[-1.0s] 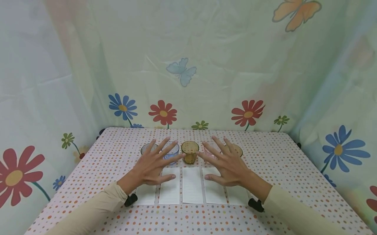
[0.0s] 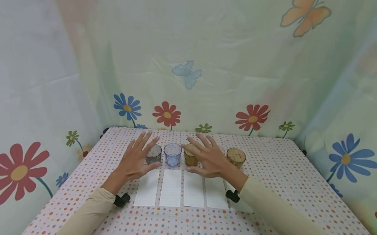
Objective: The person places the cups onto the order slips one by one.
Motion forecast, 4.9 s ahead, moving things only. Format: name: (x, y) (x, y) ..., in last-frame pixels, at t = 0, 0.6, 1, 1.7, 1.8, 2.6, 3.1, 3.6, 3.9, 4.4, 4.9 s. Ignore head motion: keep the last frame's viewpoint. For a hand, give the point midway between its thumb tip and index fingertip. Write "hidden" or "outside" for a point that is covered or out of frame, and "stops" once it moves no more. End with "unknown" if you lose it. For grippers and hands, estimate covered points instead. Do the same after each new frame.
left hand: (167, 151) (159, 150) (155, 151) (151, 149) (150, 149) (148, 148) (148, 149) (149, 150) (148, 149) (145, 151) (144, 154)
right hand: (192, 157) (177, 154) (172, 153) (164, 151) (163, 150) (160, 150) (161, 151) (161, 148) (161, 149) (161, 153) (159, 153)

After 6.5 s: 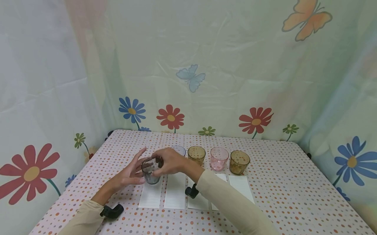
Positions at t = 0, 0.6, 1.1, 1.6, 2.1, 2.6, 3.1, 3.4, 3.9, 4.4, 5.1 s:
left hand: (153, 163) (154, 166) (153, 165) (154, 165) (155, 165) (156, 165) (158, 166) (159, 167) (162, 168) (163, 171) (164, 174)
right hand: (160, 167) (158, 172) (159, 174) (158, 174) (162, 174) (166, 172) (172, 172) (173, 173) (174, 171) (175, 167) (177, 163)

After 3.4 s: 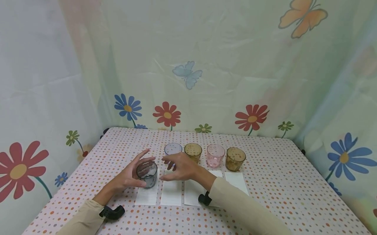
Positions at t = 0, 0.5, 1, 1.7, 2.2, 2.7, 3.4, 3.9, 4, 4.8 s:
left hand: (156, 165) (158, 165) (160, 168) (161, 171) stops
right hand: (170, 170) (171, 169) (171, 165) (173, 161) (172, 156) (173, 152) (175, 151) (177, 153) stops

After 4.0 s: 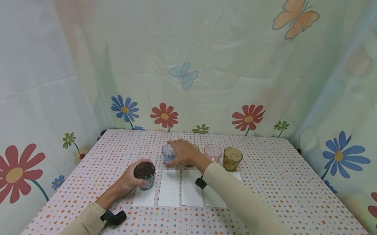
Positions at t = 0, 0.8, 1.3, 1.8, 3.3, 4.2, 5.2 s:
right hand: (175, 153) (176, 153) (176, 153) (176, 152) (175, 149) (175, 148) (178, 145)

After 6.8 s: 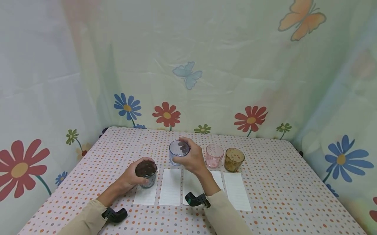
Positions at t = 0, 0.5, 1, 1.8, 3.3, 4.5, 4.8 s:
blue glass cup: (179, 153) (180, 157) (178, 160) (174, 169) (171, 176) stops
right hand: (184, 149) (186, 153) (184, 157) (180, 166) (177, 174) (186, 156) (192, 151)

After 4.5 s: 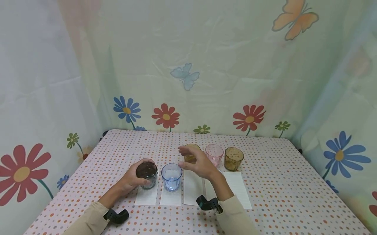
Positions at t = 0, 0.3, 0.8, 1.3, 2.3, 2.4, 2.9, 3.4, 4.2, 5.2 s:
right hand: (187, 156) (192, 151) (199, 146) stops

